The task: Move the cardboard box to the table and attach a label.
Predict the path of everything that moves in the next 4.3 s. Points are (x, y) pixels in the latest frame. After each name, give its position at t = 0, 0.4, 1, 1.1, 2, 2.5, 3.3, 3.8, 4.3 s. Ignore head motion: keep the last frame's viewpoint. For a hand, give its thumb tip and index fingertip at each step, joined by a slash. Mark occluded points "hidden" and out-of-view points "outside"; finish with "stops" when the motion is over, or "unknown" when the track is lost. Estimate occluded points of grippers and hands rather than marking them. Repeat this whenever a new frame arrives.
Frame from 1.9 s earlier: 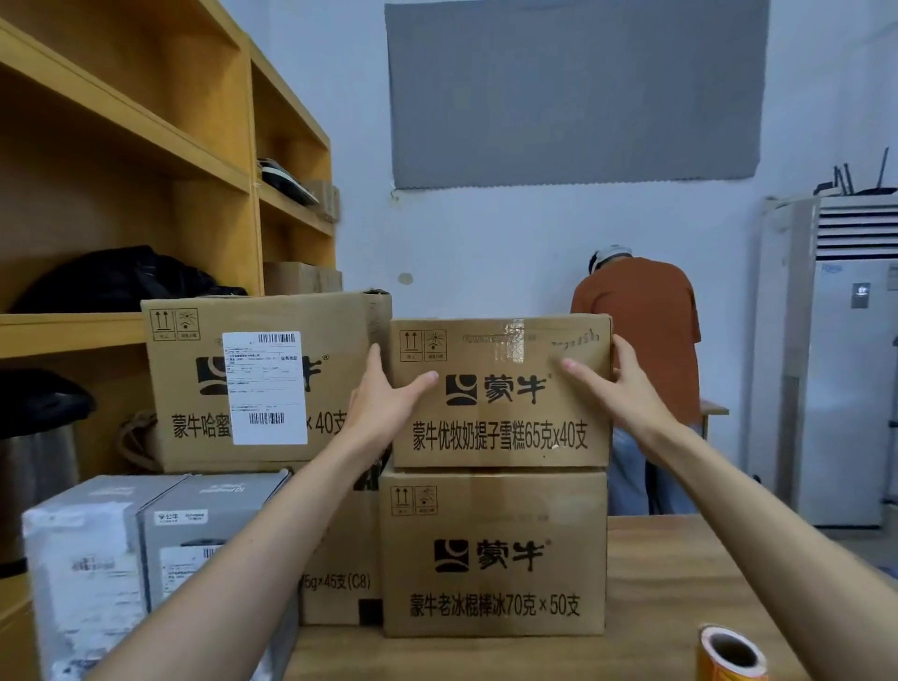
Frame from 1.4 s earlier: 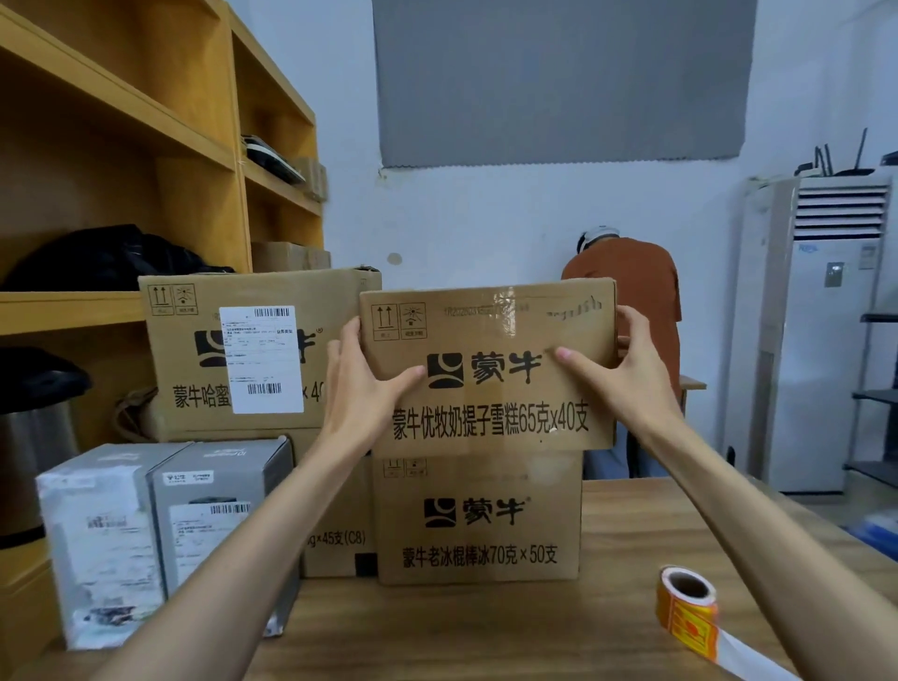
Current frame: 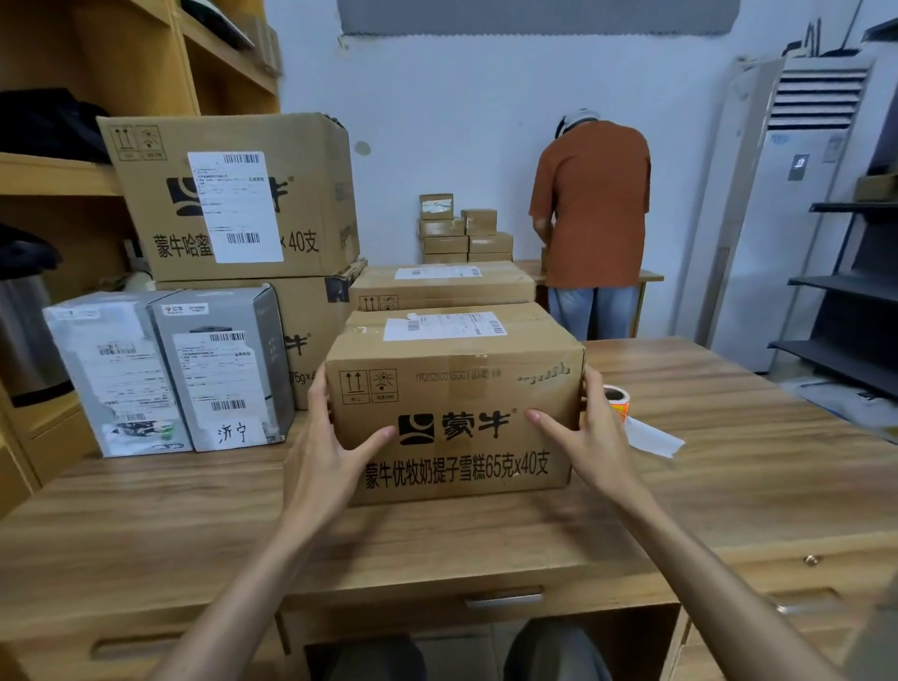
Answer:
roll of orange labels: (613, 403) (613, 403) (606, 411) (605, 410) (648, 426) (637, 428) (645, 455) (657, 455) (652, 452)
orange and yellow fragile label: hidden hidden hidden hidden (647, 421) (634, 420) (643, 449) (659, 446) (647, 440)
left hand: (397, 429)/(323, 355) (383, 422)/(321, 351) (610, 443)/(602, 429) (621, 448)/(614, 439) (643, 422)/(646, 430) (629, 419)/(634, 442) (649, 451)/(613, 444) (672, 450)/(665, 448) (657, 440)/(657, 450)
right hand: (529, 415)/(565, 361) (555, 417)/(556, 371) (608, 393)/(605, 393) (605, 400)/(603, 397) (679, 411)/(652, 429) (666, 446)/(673, 455) (674, 476)/(672, 474) (678, 461)/(670, 457) (676, 465)/(673, 462)

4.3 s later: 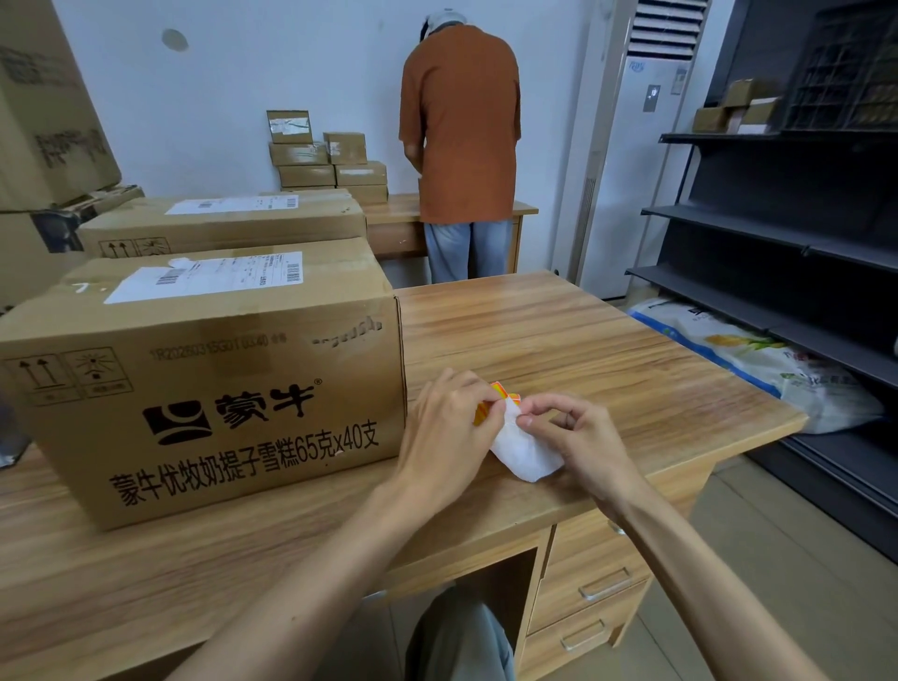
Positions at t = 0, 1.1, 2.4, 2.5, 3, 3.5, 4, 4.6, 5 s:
roll of orange labels: (501, 410) (521, 378) (492, 381) stops
orange and yellow fragile label: (492, 399) (429, 376) (320, 408) (304, 408) (190, 430) (78, 386) (88, 370) stops
left hand: (500, 400)/(502, 410) (406, 367)/(417, 370) (310, 440)/(305, 429) (280, 442)/(276, 425) (125, 446)/(131, 442) (19, 402)/(11, 403) (28, 379)/(20, 389) (31, 364)/outside (21, 358)/outside
right hand: (524, 422)/(521, 419) (532, 383)/(533, 392) (340, 412)/(332, 429) (329, 410)/(318, 428) (202, 428)/(196, 438) (69, 383)/(93, 397) (92, 365)/(114, 375) (84, 365)/(125, 371) (91, 339)/(150, 313)

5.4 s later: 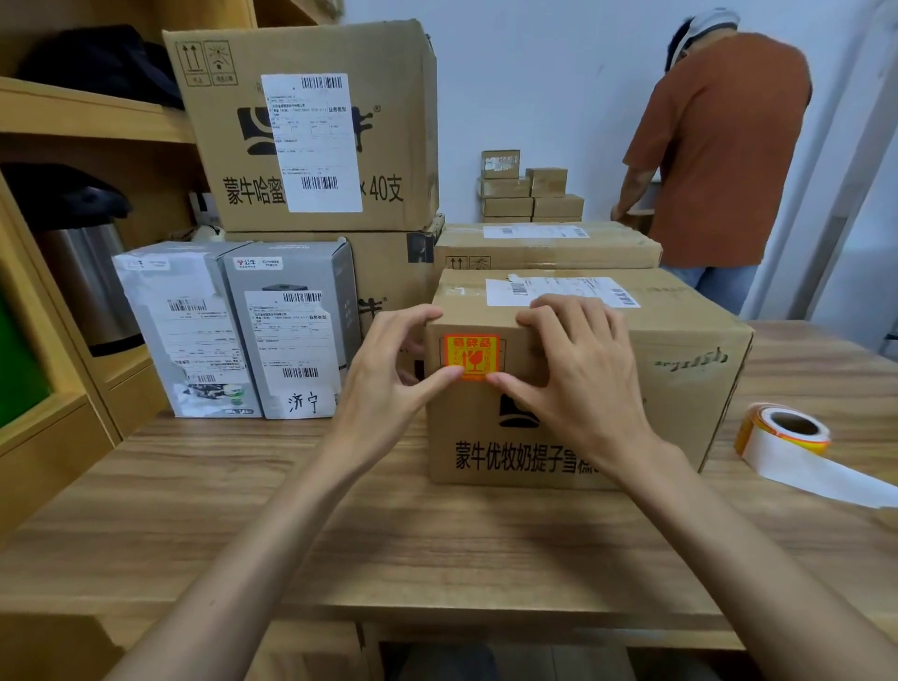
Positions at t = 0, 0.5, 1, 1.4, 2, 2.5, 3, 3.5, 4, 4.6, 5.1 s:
cardboard box printed 65g x 40: (585, 379) (585, 379) (585, 379) (618, 378) (628, 385) stops
roll of orange labels: (783, 440) (783, 440) (783, 440) (783, 440) (783, 443) (776, 439) (791, 447) (810, 457) (816, 459) stops
orange and yellow fragile label: (471, 355) (470, 356) (472, 356) (521, 362) (552, 364) stops
left hand: (458, 364)/(440, 308) (451, 345)/(440, 315) (452, 351)/(440, 312) (501, 362)/(486, 317) (813, 478)/(798, 464) (771, 457)/(747, 446) (790, 464)/(790, 472) (813, 456)/(795, 455) (815, 450)/(799, 464) (800, 442)/(794, 457) (780, 427)/(803, 442)
right hand: (493, 367)/(529, 325) (495, 332)/(531, 326) (502, 343)/(532, 327) (554, 357)/(567, 326) (825, 437)/(833, 441) (777, 430)/(791, 427) (780, 435)/(788, 454) (825, 459)/(809, 467) (817, 462)/(811, 470) (823, 461)/(829, 472) (841, 461)/(839, 467)

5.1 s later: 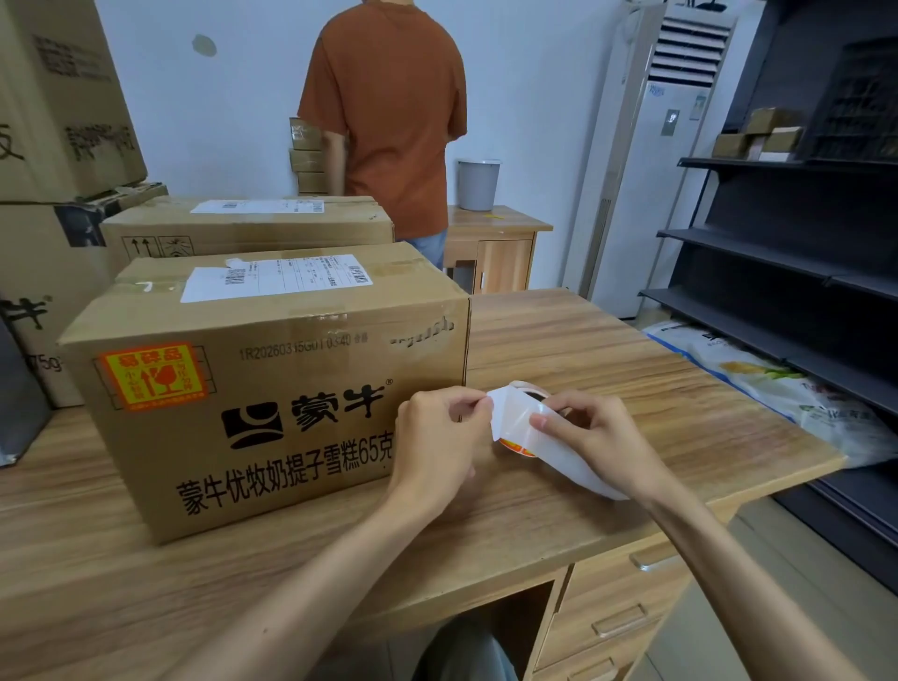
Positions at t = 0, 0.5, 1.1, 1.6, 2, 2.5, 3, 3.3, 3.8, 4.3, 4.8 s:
cardboard box printed 65g x 40: (274, 388) (274, 388) (274, 388) (274, 388) (274, 388) (324, 377) (309, 391) (301, 429) (234, 450) (254, 438) (249, 436)
roll of orange labels: (525, 421) (536, 422) (524, 398) (507, 403) stops
orange and yellow fragile label: (505, 413) (479, 404) (450, 405) (429, 407) (345, 364) (223, 386) (303, 388) (424, 371) (409, 333) (394, 332) (157, 467)
left hand: (480, 398)/(498, 409) (449, 391)/(462, 399) (424, 398)/(436, 396) (409, 419)/(413, 405) (162, 339)/(179, 320) (106, 282)/(122, 255) (118, 307)/(137, 260) (137, 374)/(150, 328) (82, 460)/(32, 324) (149, 440)/(104, 332) (118, 453)/(137, 428)
right hand: (535, 418)/(534, 424) (547, 411)/(541, 417) (510, 398)/(514, 380) (440, 392)/(439, 426) (368, 377)/(374, 404) (250, 393)/(260, 418) (330, 389)/(353, 409) (456, 373)/(452, 397) (419, 330)/(395, 306) (418, 334)/(438, 355) (190, 464)/(227, 482)

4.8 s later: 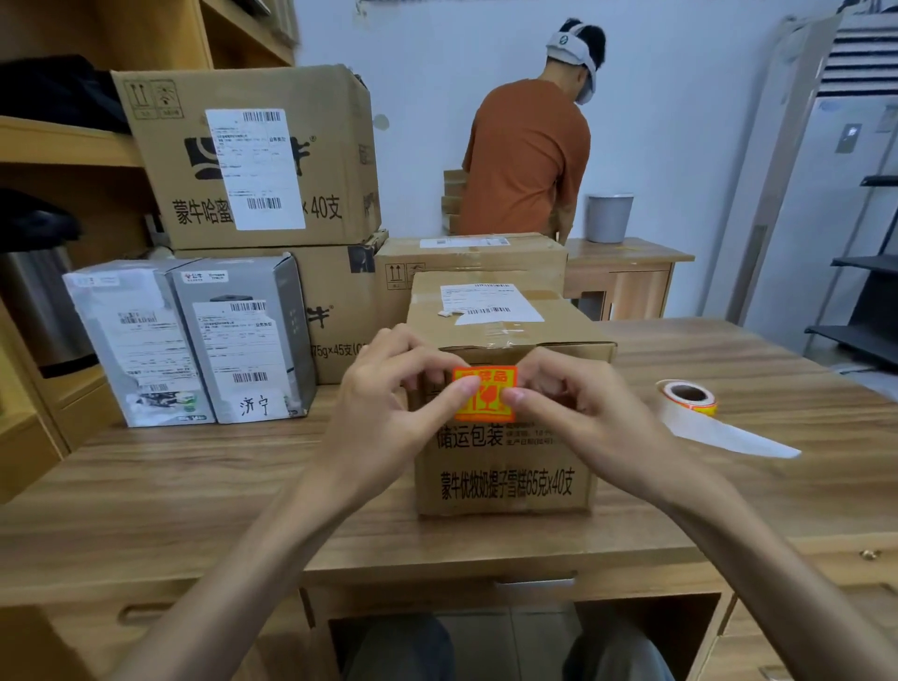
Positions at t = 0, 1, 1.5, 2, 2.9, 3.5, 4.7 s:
cardboard box printed 65g x 40: (505, 397) (505, 397) (505, 397) (505, 397) (505, 397) (505, 397) (443, 388)
orange and yellow fragile label: (484, 393) (444, 379) (442, 375) (442, 377) (442, 375) (442, 376) (327, 343)
left hand: (473, 379)/(466, 371) (431, 369)/(417, 367) (432, 368)/(425, 327) (440, 354)/(416, 348) (429, 400)/(415, 345) (420, 375)/(415, 333) (299, 334)/(296, 325)
right hand: (505, 392)/(521, 408) (458, 374)/(470, 389) (463, 372)/(507, 373) (452, 356)/(496, 344) (468, 393)/(493, 343) (487, 364)/(507, 312) (539, 276)/(545, 293)

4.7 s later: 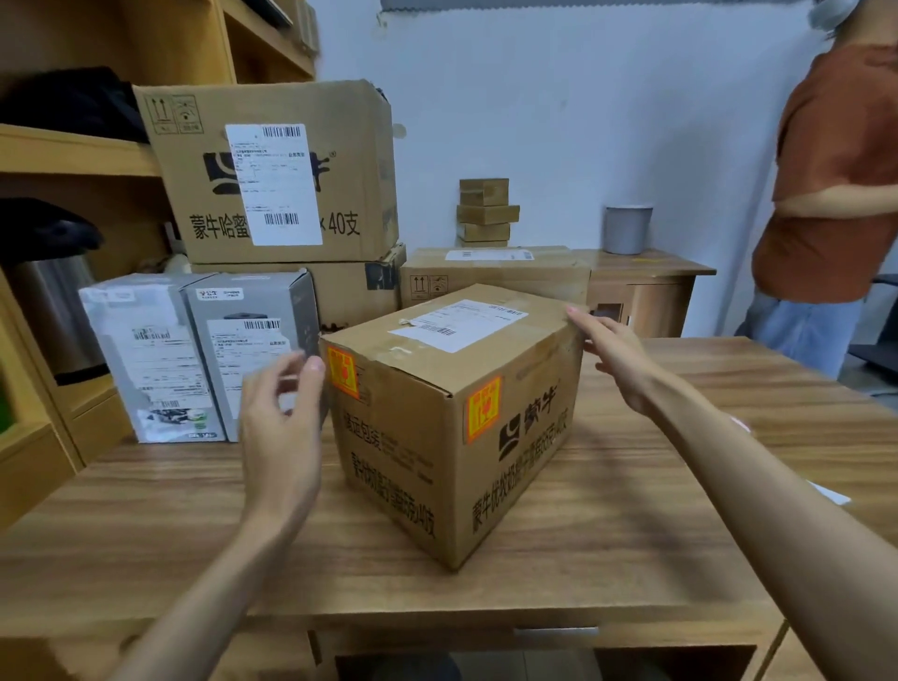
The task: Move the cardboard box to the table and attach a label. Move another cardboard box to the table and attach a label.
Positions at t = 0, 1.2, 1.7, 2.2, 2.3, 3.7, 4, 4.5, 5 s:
cardboard box printed 65g x 40: (460, 414) (769, 288) (742, 317) (728, 326) stops
cardboard box printed 70g x 50: (491, 277) (491, 277) (491, 277) (491, 277) (491, 277) (499, 311) (507, 316) (525, 341) (514, 380)
left hand: (313, 362)/(310, 351) (695, 217)/(681, 208) (684, 271)/(653, 261) (671, 282)/(651, 272) (674, 281)/(647, 271) (439, 277)/(420, 260) (427, 263)/(421, 282) (441, 284)/(423, 262) (408, 321)/(389, 293)
right hand: (565, 301)/(570, 317) outside (846, 268)/(841, 284) (821, 276)/(819, 286) (824, 276)/(832, 288) (563, 263)/(575, 260) (581, 264)/(597, 265) (620, 274)/(620, 286) (634, 301)/(630, 305)

